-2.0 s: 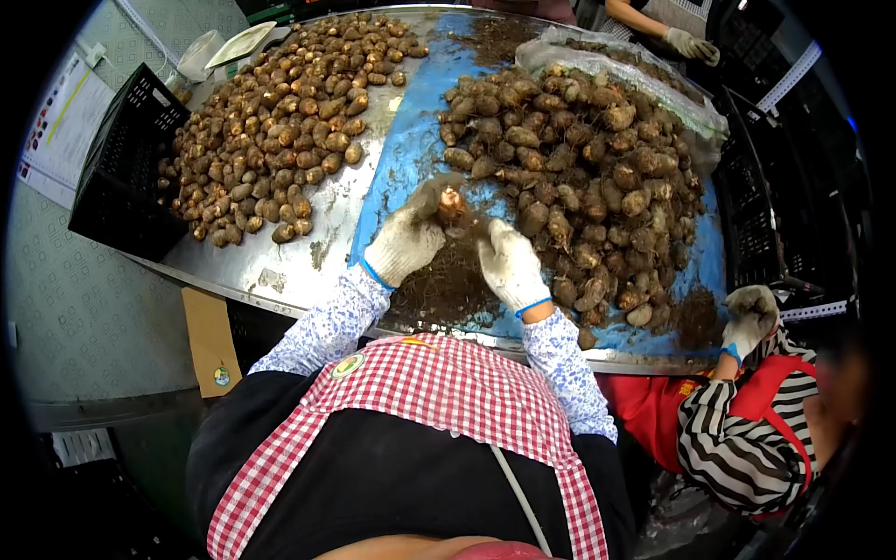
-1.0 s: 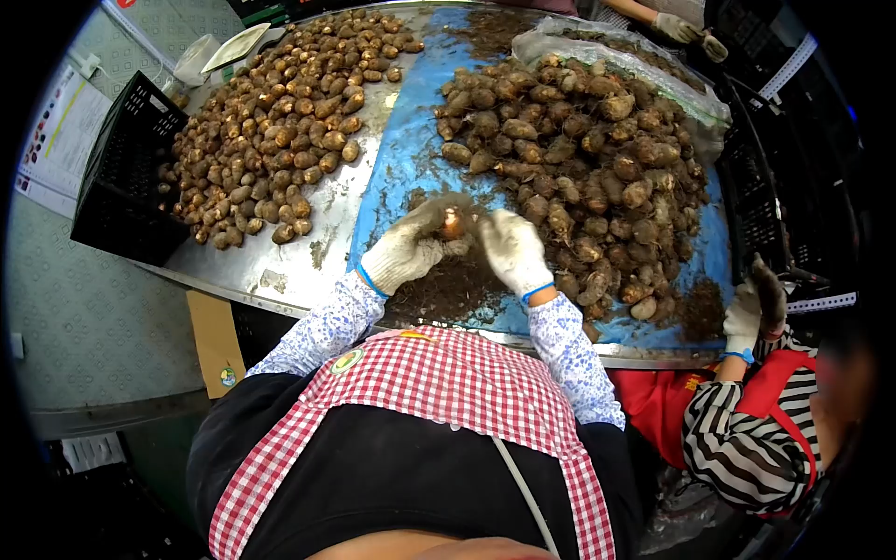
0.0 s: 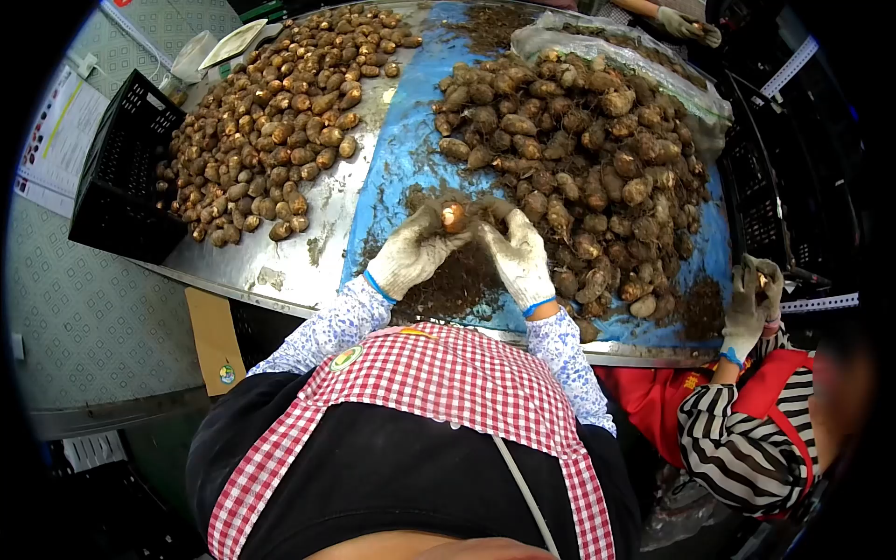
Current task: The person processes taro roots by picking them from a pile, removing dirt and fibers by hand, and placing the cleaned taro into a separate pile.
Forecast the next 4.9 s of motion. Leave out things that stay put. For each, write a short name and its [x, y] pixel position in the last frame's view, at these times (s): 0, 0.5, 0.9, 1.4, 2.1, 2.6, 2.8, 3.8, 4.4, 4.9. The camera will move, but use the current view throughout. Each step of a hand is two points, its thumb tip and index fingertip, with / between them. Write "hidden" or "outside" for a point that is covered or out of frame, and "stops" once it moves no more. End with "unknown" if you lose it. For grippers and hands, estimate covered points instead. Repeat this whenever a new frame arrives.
small brown taro root: [452, 216] [452, 224] [458, 231] [456, 231] [456, 222] [446, 232] [449, 249] [459, 223] [453, 225] [452, 237]
left hand: [423, 204]/[448, 203] [432, 202]/[458, 199] [457, 244]/[470, 221] [446, 228]/[465, 211] [438, 227]/[456, 196] [448, 246]/[456, 212] [446, 240]/[467, 225] [431, 213]/[458, 202] [424, 204]/[461, 208] [426, 211]/[454, 211]
right hand: [485, 228]/[489, 207] [488, 221]/[493, 224] [469, 227]/[466, 203] [492, 223]/[495, 224] [472, 227]/[482, 229] [472, 230]/[474, 204] [464, 241]/[464, 226] [460, 236]/[474, 241] [450, 242]/[461, 204] [464, 232]/[458, 219]

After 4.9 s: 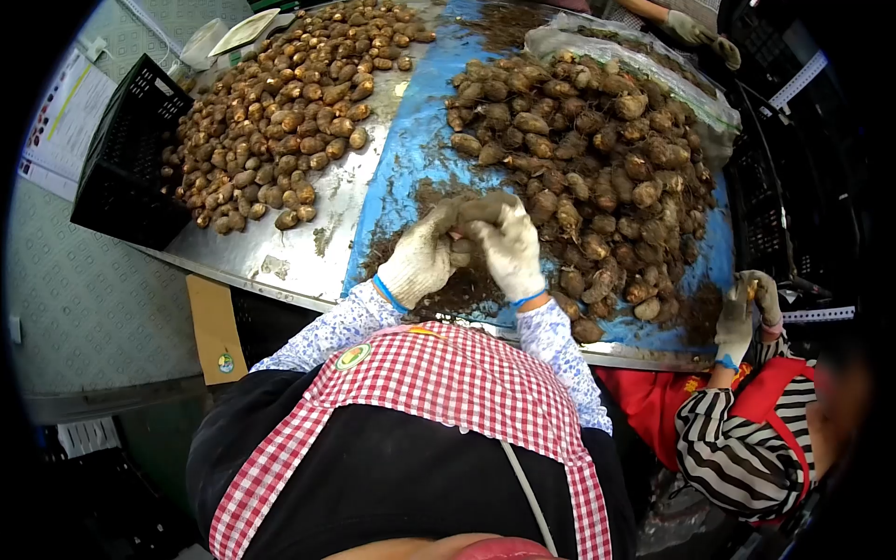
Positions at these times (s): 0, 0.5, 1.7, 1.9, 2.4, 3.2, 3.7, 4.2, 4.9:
small brown taro root: [463, 231] [455, 236] [447, 228] [450, 224] [446, 222] [431, 217] hidden hidden hidden
elongated brown taro root: [466, 143] [466, 143] [466, 143] [466, 143] [466, 143] [466, 143] [466, 143] [469, 140] [487, 169]
left hand: [439, 204]/[467, 205] [438, 212]/[471, 210] [435, 204]/[464, 217] [436, 204]/[461, 210] [429, 197]/[466, 205] [424, 193]/[441, 202] [400, 132]/[414, 131] [457, 140]/[475, 124] [479, 171]/[490, 186]
right hand: [476, 226]/[470, 213] [467, 226]/[479, 235] [496, 219]/[501, 233] [481, 223]/[486, 225] [482, 217]/[489, 218] [490, 231]/[494, 231] [485, 242]/[485, 229] [487, 234]/[493, 240] [488, 185]/[493, 185]

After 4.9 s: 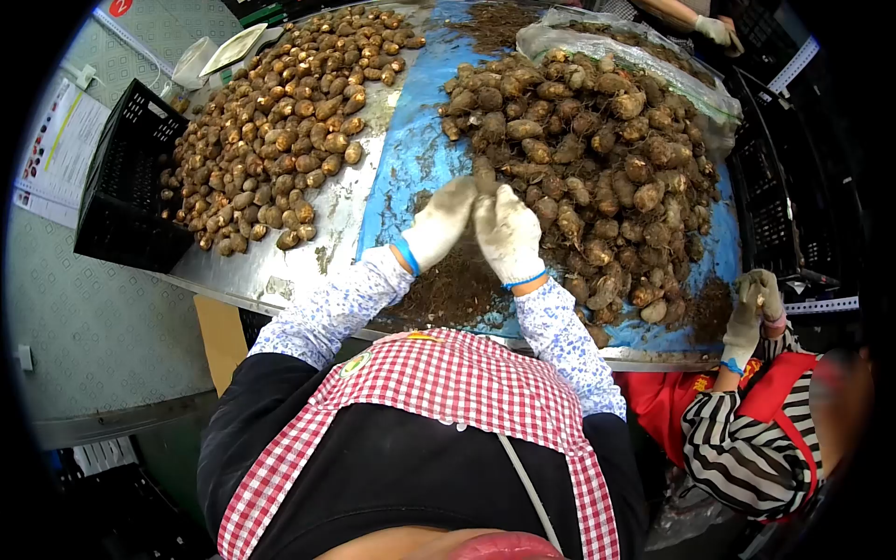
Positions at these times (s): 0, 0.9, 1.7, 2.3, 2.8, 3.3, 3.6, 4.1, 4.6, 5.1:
elongated brown taro root: [483, 182] [496, 197] [503, 203] [486, 207] [483, 215] [475, 211] [469, 200] [461, 202] [473, 216] [491, 238]
left hand: [475, 184]/[487, 198] [478, 180]/[486, 180] [473, 211]/[479, 188] [482, 203]/[492, 196] [461, 200]/[481, 199] [456, 196]/[475, 199] [444, 202]/[461, 187] [437, 191]/[463, 190] [465, 218]/[475, 197] [493, 256]/[489, 215]
right hand: [484, 199]/[490, 198] [529, 195]/[513, 188] [529, 209]/[507, 202] [496, 220]/[505, 201] [540, 187]/[535, 192] [490, 210]/[501, 207] [528, 206]/[522, 206] [532, 206]/[526, 202] [522, 214]/[523, 207] [520, 202]/[519, 210]

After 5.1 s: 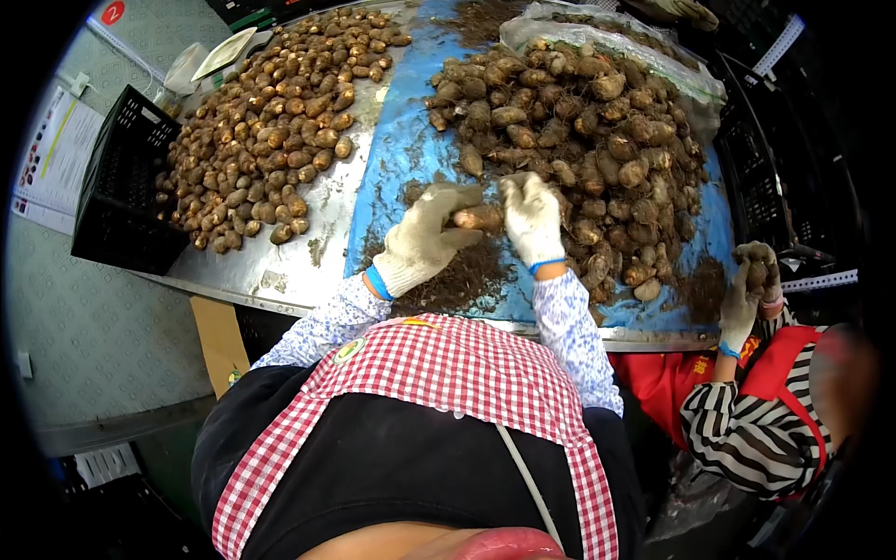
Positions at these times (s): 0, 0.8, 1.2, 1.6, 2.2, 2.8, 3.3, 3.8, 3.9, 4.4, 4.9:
elongated brown taro root: [479, 218] [477, 208] [466, 214] [462, 205] [455, 199] hidden hidden hidden hidden hidden hidden
oval taro root with pale patches: [472, 161] [472, 161] [472, 161] [472, 161] [472, 161] [472, 161] [473, 155] [463, 201] [463, 199] [476, 196] [479, 194]
left hand: [480, 234]/[475, 194] [477, 218]/[469, 183] [473, 228]/[467, 194] [460, 220]/[450, 179] [449, 218]/[447, 170] [403, 168]/[406, 152] [484, 166]/[459, 150] [457, 177]/[478, 190] [465, 175]/[482, 185] [477, 183]/[483, 191] [460, 168]/[478, 171]
right hand: [506, 183]/[505, 191] [521, 186]/[519, 185] [485, 215]/[482, 202] [518, 202]/[510, 193] [518, 198]/[514, 184] [502, 215]/[504, 213] [480, 225]/[476, 219] [474, 195]/[483, 184] [477, 190]/[484, 184] [490, 182]/[498, 190] [496, 186]/[487, 184]

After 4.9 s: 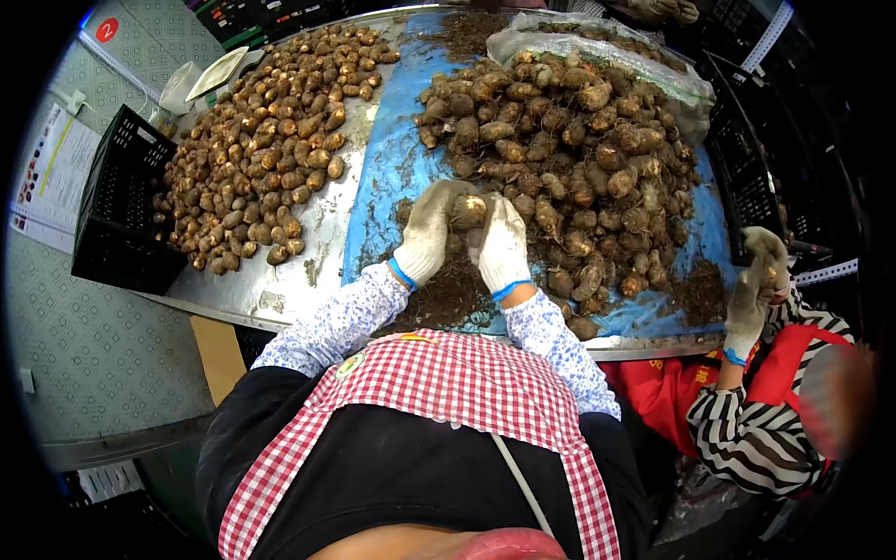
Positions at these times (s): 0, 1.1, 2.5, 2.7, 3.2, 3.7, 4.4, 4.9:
oval taro root with pale patches: [468, 211] [476, 221] [481, 235] [482, 235] [480, 242] [475, 241] [471, 235] [465, 238]
left hand: [447, 186]/[465, 188] [466, 196]/[477, 194] [468, 223]/[474, 213] [467, 228]/[478, 216] [468, 243]/[478, 228] [451, 240]/[469, 222] [438, 223]/[454, 213] [456, 245]/[463, 214]
right hand: [484, 203]/[476, 201] [482, 237]/[493, 206] [473, 250]/[489, 219] [477, 249]/[492, 222] [473, 262]/[488, 229] [471, 259]/[482, 219] [475, 247]/[479, 217] [469, 250]/[479, 223]

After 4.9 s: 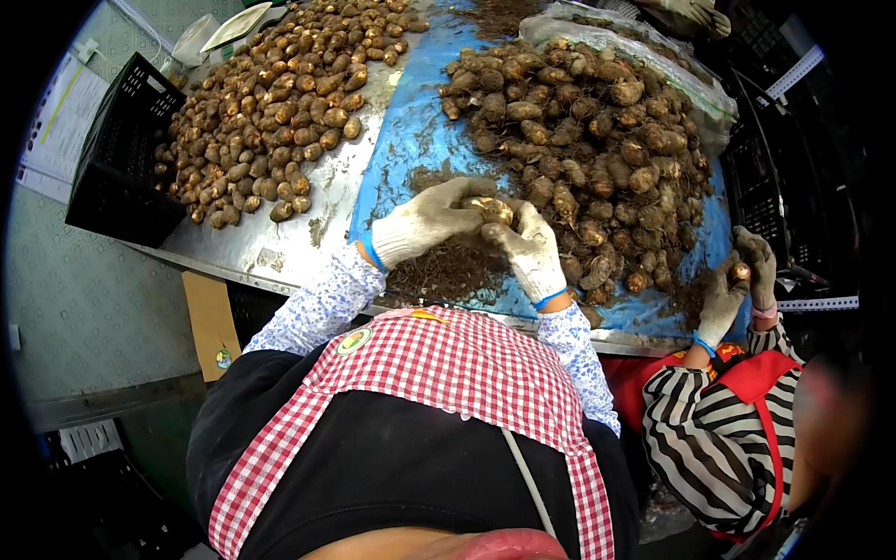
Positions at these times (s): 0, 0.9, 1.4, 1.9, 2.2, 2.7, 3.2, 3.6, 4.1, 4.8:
oval taro root with pale patches: [490, 211] [482, 223] [486, 220] [480, 216] [490, 214] [489, 215] [505, 209] [596, 200] [716, 231] [728, 260]
left hand: [482, 217]/[489, 187] [481, 223]/[495, 211] [477, 224]/[498, 203] [481, 215]/[492, 198] [464, 217]/[485, 192] [471, 216]/[490, 192] [448, 190]/[451, 175] [434, 191]/[433, 148] [443, 199]/[442, 180] [450, 208]/[447, 194]
right hand: [491, 224]/[503, 198] [489, 240]/[483, 197] [491, 236]/[490, 194] [488, 239]/[491, 198] [490, 236]/[499, 195] [493, 234]/[495, 192] [504, 232]/[520, 188] [598, 214]/[607, 189] [699, 242]/[728, 236] [724, 262]/[731, 261]

